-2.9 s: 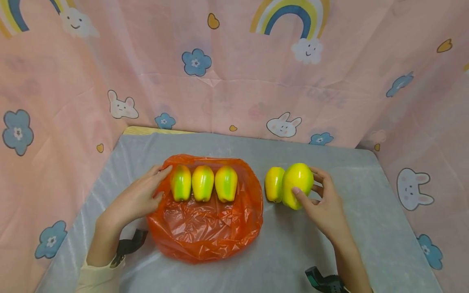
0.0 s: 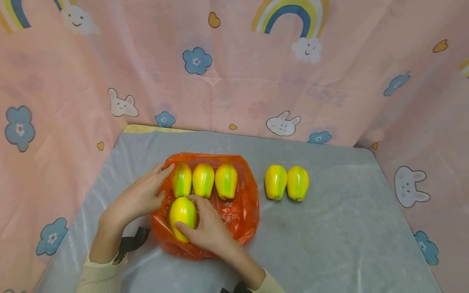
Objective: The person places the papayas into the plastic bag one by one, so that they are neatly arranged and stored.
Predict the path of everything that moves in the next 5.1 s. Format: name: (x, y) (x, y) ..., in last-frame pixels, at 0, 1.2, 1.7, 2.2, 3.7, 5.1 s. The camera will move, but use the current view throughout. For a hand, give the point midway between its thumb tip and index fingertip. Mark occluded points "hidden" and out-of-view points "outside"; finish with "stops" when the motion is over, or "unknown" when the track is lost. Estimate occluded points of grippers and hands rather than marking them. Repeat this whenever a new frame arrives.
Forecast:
right hand: (188, 208) (188, 212) (192, 210) (219, 192) (294, 166) (306, 173)

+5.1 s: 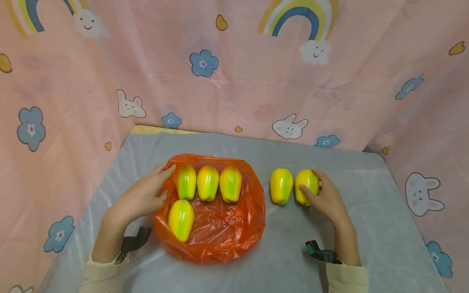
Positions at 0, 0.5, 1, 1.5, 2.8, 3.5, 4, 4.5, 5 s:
yellow-green papaya: (306, 186) (311, 183) (309, 177) (295, 178) (230, 199) (210, 217) (208, 223) stops
right hand: (312, 177) (317, 175) (317, 171) (302, 173) (237, 193) (216, 209) (212, 214) (212, 213) (216, 211)

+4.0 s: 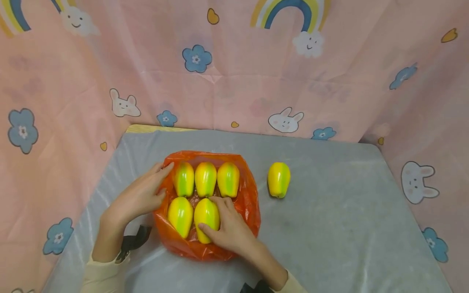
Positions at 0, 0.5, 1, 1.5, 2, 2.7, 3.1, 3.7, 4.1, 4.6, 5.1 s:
right hand: (211, 210) (211, 209) (214, 208) (230, 196) (269, 172) (283, 166) (285, 169) stops

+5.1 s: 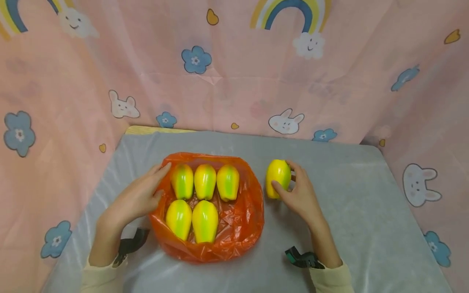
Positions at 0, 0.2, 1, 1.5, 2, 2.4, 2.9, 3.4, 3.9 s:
yellow-green papaya: (278, 178) (276, 178) (272, 179) (248, 195) (231, 211) (230, 218) (229, 220) stops
right hand: (285, 171) (284, 171) (281, 174) (255, 188) (238, 201) (236, 209) (235, 213) stops

